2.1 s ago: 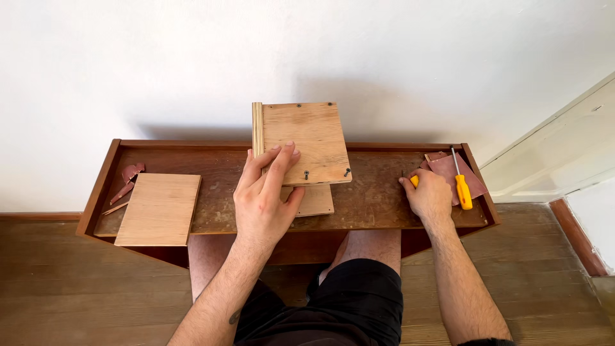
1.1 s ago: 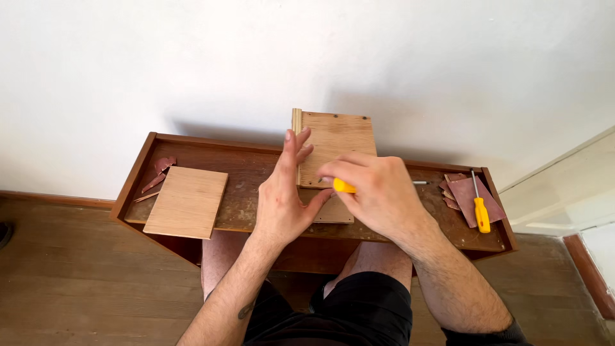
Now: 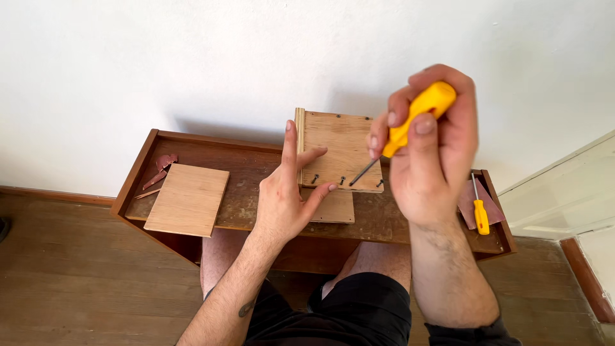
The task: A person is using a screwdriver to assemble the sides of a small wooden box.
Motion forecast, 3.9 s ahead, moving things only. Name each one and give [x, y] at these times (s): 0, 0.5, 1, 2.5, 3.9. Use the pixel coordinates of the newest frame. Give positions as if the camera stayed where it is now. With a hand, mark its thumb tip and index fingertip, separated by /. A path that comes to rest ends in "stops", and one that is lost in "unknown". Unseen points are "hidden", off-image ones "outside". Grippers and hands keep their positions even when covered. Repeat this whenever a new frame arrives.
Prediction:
yellow-handled screwdriver: [402, 133] [354, 123] [348, 123] [336, 129] [328, 137]
left hand: [335, 182]/[287, 128] [334, 182]/[305, 132] [333, 181]/[317, 139] [332, 180]/[319, 155] [336, 183]/[320, 150]
right hand: [422, 114]/[413, 91] [372, 93]/[360, 78] [359, 96]/[351, 79] [327, 106]/[352, 57] [335, 124]/[325, 81]

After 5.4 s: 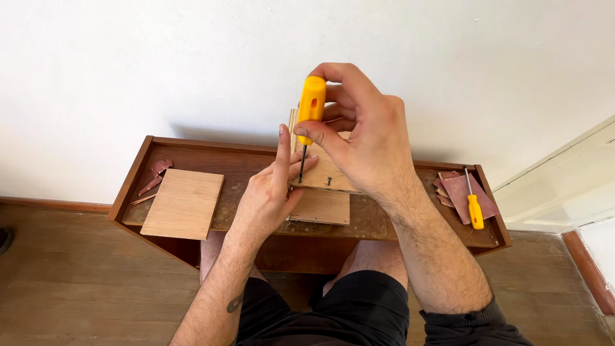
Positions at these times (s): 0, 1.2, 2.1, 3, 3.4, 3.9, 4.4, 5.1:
yellow-handled screwdriver: [307, 128] [429, 195] [413, 174] [318, 94] [317, 91] [314, 96] [334, 74] [316, 50]
left hand: [294, 191]/[283, 131] [294, 188]/[298, 134] [296, 190]/[305, 142] [298, 188]/[321, 161] [297, 188]/[321, 163] [297, 187]/[322, 162] [291, 188]/[316, 162] [291, 187]/[315, 162]
right hand: [294, 127]/[313, 83] [410, 194]/[411, 186] [402, 185]/[407, 178] [314, 109]/[308, 103] [313, 107]/[308, 99] [310, 108]/[306, 100] [331, 67]/[316, 68] [324, 18]/[309, 9]

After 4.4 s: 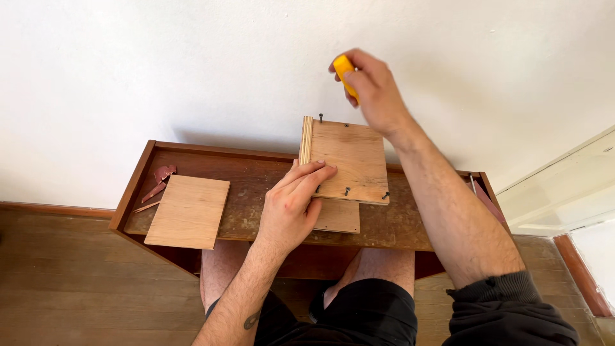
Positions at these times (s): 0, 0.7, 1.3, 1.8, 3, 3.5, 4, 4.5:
yellow-handled screwdriver: [350, 82] [337, 58] [331, 60] [337, 58] [345, 62] stops
right hand: [347, 75]/[331, 75] [348, 26]/[331, 17] [339, 28]/[327, 17] [348, 25]/[334, 15] [344, 32]/[350, 7] stops

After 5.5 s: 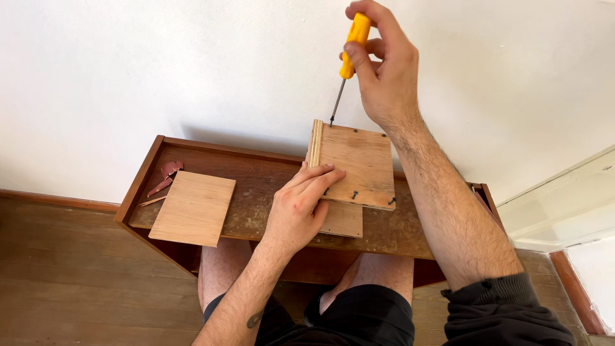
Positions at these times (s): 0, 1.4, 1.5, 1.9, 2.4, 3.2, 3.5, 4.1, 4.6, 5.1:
yellow-handled screwdriver: [348, 66] [350, 73] [344, 73] [344, 71] [342, 66] [342, 69] [340, 69] [341, 69] [346, 74] [517, 235]
right hand: [355, 47]/[348, 17] [326, 50]/[342, 20] [337, 37]/[340, 4] [318, 58]/[337, 36] [328, 57]/[351, 3] [347, 55]/[335, 19] [320, 66]/[334, 19] [321, 55]/[347, 48] [317, 62]/[347, 44] [593, 197]/[569, 181]

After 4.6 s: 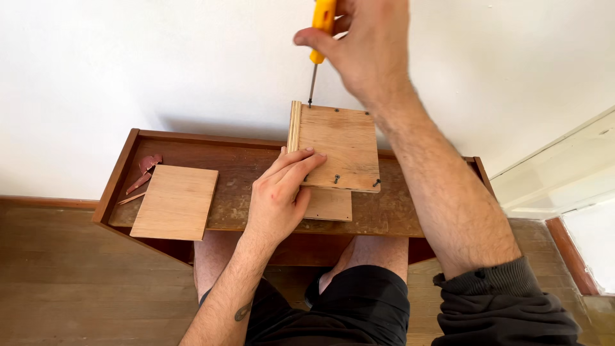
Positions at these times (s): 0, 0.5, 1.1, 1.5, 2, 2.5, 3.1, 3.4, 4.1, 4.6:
yellow-handled screwdriver: [319, 48] [507, 211] [439, 312] [427, 292] [431, 294] [427, 293] [413, 291] [430, 292] [403, 196] [389, 195]
partly assembled wooden box: [332, 158] [335, 160] [344, 160] [305, 163] [327, 179] [330, 171] [314, 164] stops
square plywood panel: [176, 203] [176, 203] [176, 203] [176, 203] [176, 203] [176, 203] [176, 203] [176, 203] [177, 206] [263, 248]
small black screw: [309, 103] [310, 105] [310, 105] [247, 114] hidden hidden hidden hidden hidden hidden
left hand: [291, 188]/[321, 158] [293, 190]/[320, 162] [325, 177]/[340, 146] [269, 167]/[285, 139] [287, 191]/[286, 203] [286, 197]/[277, 176] [286, 213]/[251, 172] [219, 245]/[211, 213] [171, 230]/[179, 246] [233, 282]/[254, 283]
right hand: [286, 37]/[317, 13] [586, 166]/[561, 150] [436, 278]/[442, 251] [420, 258]/[434, 226] [416, 260]/[436, 225] [412, 260]/[435, 223] [407, 257]/[436, 228] [433, 256]/[420, 239] [406, 205]/[415, 202] [386, 206]/[390, 201]

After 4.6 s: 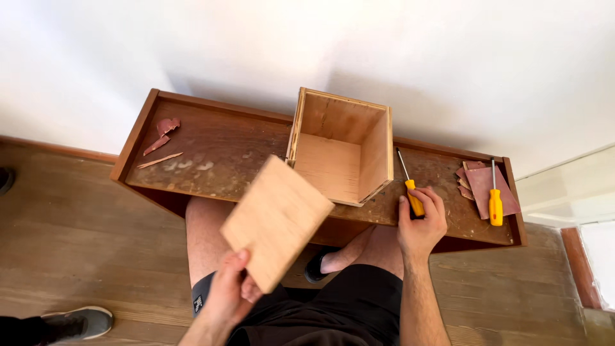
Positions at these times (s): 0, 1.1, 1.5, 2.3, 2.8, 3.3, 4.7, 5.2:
square plywood panel: [277, 224] [361, 252] [350, 261] [351, 269] [350, 269] [353, 266] [366, 266] [363, 261]
left hand: [246, 254]/[265, 257] [307, 259]/[318, 294] [328, 282]/[334, 261] [308, 270]/[324, 254] [295, 255]/[307, 234] [320, 275]/[320, 264] [302, 258]/[307, 245] [329, 293]/[331, 256]
right hand: [406, 197]/[410, 191] [370, 256]/[376, 244] [367, 262]/[365, 253] [400, 258]/[363, 239] [407, 258]/[368, 237] [411, 263]/[376, 248] [393, 277]/[376, 255] [383, 269]/[365, 249]

